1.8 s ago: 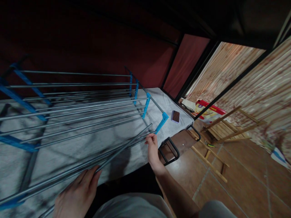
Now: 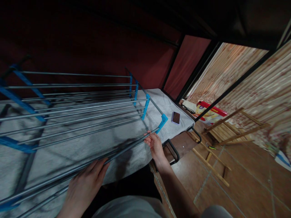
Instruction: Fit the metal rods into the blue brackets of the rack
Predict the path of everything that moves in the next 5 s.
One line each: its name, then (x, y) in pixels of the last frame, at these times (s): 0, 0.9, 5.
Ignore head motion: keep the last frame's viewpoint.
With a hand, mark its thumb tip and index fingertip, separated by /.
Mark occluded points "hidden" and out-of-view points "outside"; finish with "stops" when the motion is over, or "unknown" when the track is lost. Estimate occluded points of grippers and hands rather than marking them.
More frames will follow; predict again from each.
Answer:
silver metal rod: (110, 159) (108, 157) (97, 158)
left hand: (105, 167)/(107, 160) (106, 162)/(106, 156) (47, 184)/(36, 186)
right hand: (150, 134)/(149, 133) (161, 135)/(163, 132) unknown

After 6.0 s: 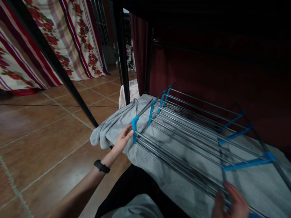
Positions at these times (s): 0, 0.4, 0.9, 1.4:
left hand: (133, 133)/(133, 127) (136, 133)/(138, 129) stops

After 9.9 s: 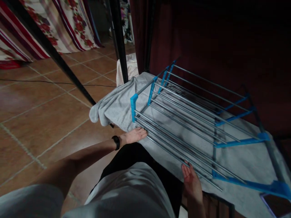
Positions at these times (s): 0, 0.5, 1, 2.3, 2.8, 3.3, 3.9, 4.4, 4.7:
silver metal rod: (170, 154) (172, 154) (172, 154) (180, 160) (208, 114) (155, 154) (155, 144) (160, 152) (159, 149)
left hand: (143, 134)/(147, 135) (143, 135)/(148, 135) (143, 136)/(150, 137) (150, 145)/(154, 144) (151, 155)/(159, 156) (145, 153)/(158, 151) (144, 142)/(147, 141) (148, 148)/(153, 148) (148, 145)/(152, 144)

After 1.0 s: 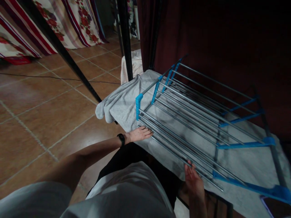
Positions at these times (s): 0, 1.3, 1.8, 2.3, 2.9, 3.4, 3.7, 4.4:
silver metal rod: (174, 153) (181, 159) (213, 118) (158, 152) (158, 143) (162, 150) (161, 148) (166, 148)
left hand: (146, 135)/(153, 135) (152, 143)/(156, 142) (154, 153)/(161, 154) (148, 151)/(161, 150) (147, 140)/(150, 139) (150, 146)/(155, 146) (151, 143)/(155, 143) (147, 136)/(152, 135)
right hand: (191, 169)/(190, 167) (190, 165)/(189, 161) (205, 168)/(204, 158) (161, 159)/(160, 152) (218, 183)/(217, 178) (186, 171)/(186, 165) (189, 167)/(186, 164) (185, 162)/(183, 162)

